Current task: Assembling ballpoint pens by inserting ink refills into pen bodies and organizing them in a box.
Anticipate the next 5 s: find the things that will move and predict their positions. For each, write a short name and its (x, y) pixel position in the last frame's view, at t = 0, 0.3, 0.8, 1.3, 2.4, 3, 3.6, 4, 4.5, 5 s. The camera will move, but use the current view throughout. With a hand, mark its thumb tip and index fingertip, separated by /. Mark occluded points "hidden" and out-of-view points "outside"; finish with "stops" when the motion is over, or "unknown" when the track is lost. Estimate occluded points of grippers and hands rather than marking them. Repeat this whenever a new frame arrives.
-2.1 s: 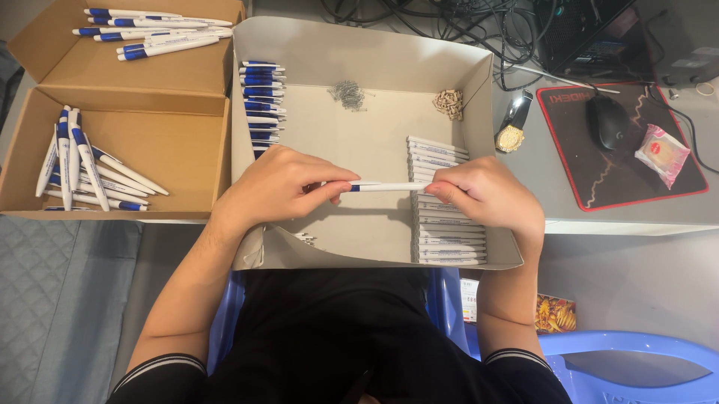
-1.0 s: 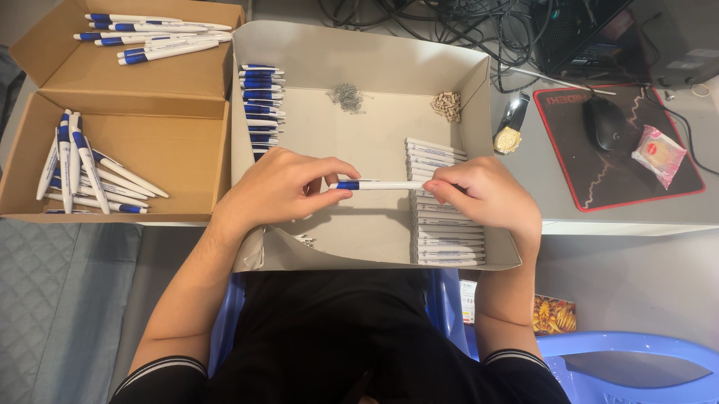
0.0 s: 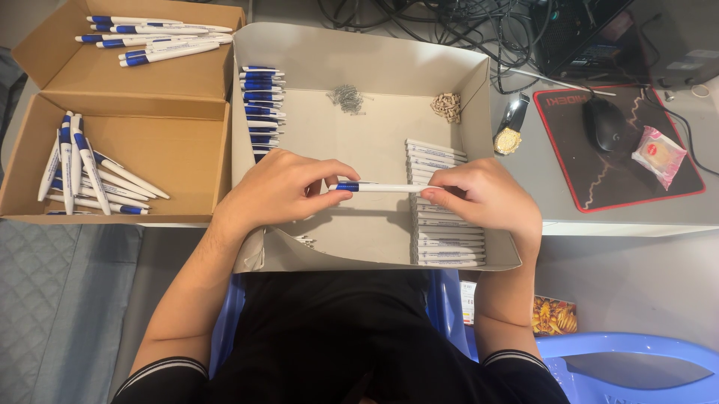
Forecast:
right hand: (425, 187)/(437, 201) (425, 189)/(437, 201) (426, 190)/(433, 200) (428, 193)/(427, 194) (429, 184)/(426, 189) (430, 179)/(436, 203) (427, 183)/(431, 196) (429, 187)/(427, 192) (430, 192)/(427, 188) (431, 195)/(426, 184)

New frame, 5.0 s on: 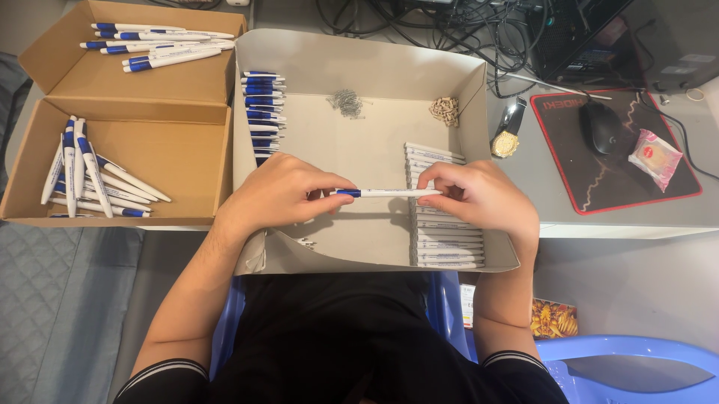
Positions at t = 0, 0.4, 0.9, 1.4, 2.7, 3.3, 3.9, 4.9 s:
right hand: (429, 198)/(425, 187) (429, 197)/(426, 185) (428, 187)/(426, 188) (428, 179)/(441, 203) (428, 194)/(428, 189) (427, 198)/(428, 186) (429, 187)/(428, 187) (430, 181)/(431, 193)

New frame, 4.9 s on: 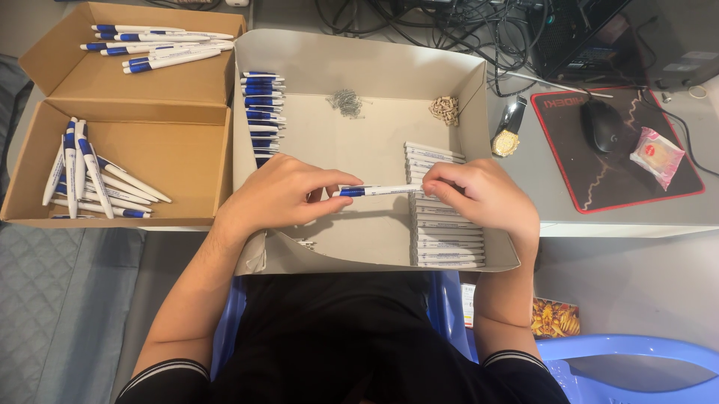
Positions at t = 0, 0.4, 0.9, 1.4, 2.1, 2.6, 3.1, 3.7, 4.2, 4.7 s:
left hand: (344, 199)/(357, 187) (345, 194)/(357, 190) (345, 189)/(353, 197) (344, 187)/(334, 209) (346, 206)/(358, 184) (344, 198)/(350, 188) (345, 193)/(352, 193) (342, 187)/(332, 211) (347, 191)/(351, 193) (346, 204)/(354, 184)

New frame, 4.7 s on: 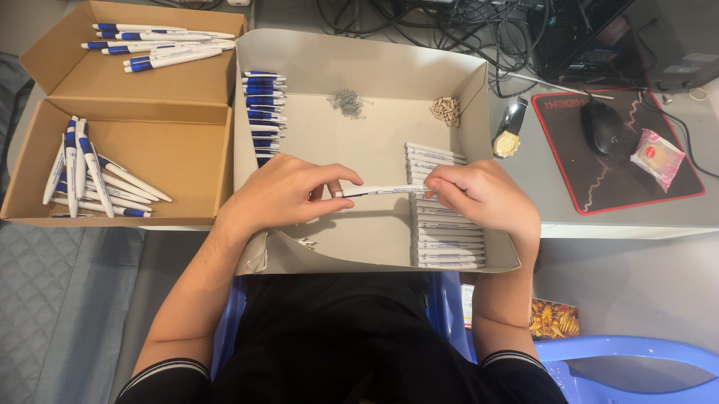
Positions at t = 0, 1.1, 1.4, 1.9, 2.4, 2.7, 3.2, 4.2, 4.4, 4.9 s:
white pen barrel: (404, 189) (405, 185) (405, 185) (405, 186) (405, 186) (405, 186) (405, 188) (408, 181) (409, 179) (410, 171)
blue pen top with white clip: (353, 192) (354, 186) (353, 187) (353, 190) (354, 190) (352, 189) (353, 192) (354, 181) (350, 177) (338, 156)
left hand: (346, 204)/(355, 184) (346, 192)/(355, 186) (347, 190)/(354, 191) (343, 187)/(335, 207) (344, 185)/(332, 207) (349, 205)/(350, 192) (346, 202)/(351, 191) (340, 182)/(342, 193) (337, 179)/(339, 186) (330, 167)/(340, 155)
right hand: (431, 177)/(438, 198) (432, 180)/(426, 185) (431, 183)/(424, 181) (430, 187)/(423, 179) (429, 186)/(423, 178) (431, 179)/(427, 185) (431, 175)/(435, 195) (433, 183)/(425, 177) stops

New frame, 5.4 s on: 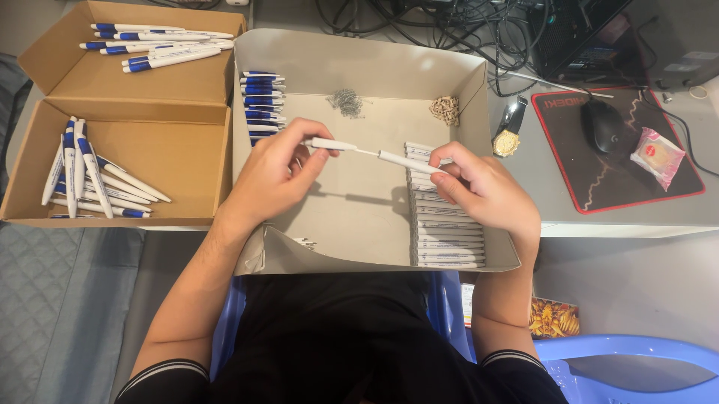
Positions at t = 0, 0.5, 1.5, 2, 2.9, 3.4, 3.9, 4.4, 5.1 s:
blue pen top with white clip: (327, 144) (307, 128) (271, 107) (286, 100) (407, 71) (460, 74) (465, 74) (361, 90) hidden
left hand: (323, 153)/(331, 142) (303, 137)/(311, 128) (292, 119)/(283, 120) (334, 124)/(295, 113) (400, 93)/(399, 82) (435, 87)/(444, 86) (473, 82)/(450, 77) (359, 91)/(345, 77) (274, 188)/(269, 192)

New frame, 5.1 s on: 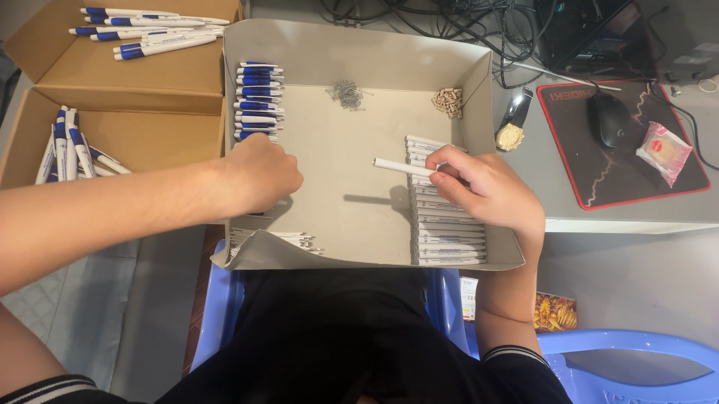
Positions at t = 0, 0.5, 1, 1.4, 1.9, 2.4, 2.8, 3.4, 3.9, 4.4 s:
white pen barrel: (409, 168) (409, 168) (408, 169) (408, 170) (409, 169) (405, 173) (405, 176) (393, 169) (413, 174) (431, 178)
thin white ink refill: hidden hidden hidden hidden hidden hidden hidden hidden (361, 171) (334, 186)
left hand: (271, 181)/(266, 186) (263, 184)/(260, 191) (263, 186)/(260, 190) (257, 182)/(257, 186) (262, 177)/(260, 184) (364, 184)/(360, 168) (360, 176)/(358, 181) (324, 186)/(361, 171) (307, 185)/(339, 160) (293, 185)/(309, 171)
right hand: (439, 173)/(427, 175) (438, 173)/(427, 175) (437, 173)/(426, 175) (437, 173)/(425, 175) (436, 174)/(425, 174) (438, 174)/(432, 172) (422, 179)/(420, 171) (390, 179)/(361, 155) (389, 169)/(393, 175) (402, 169)/(414, 179)

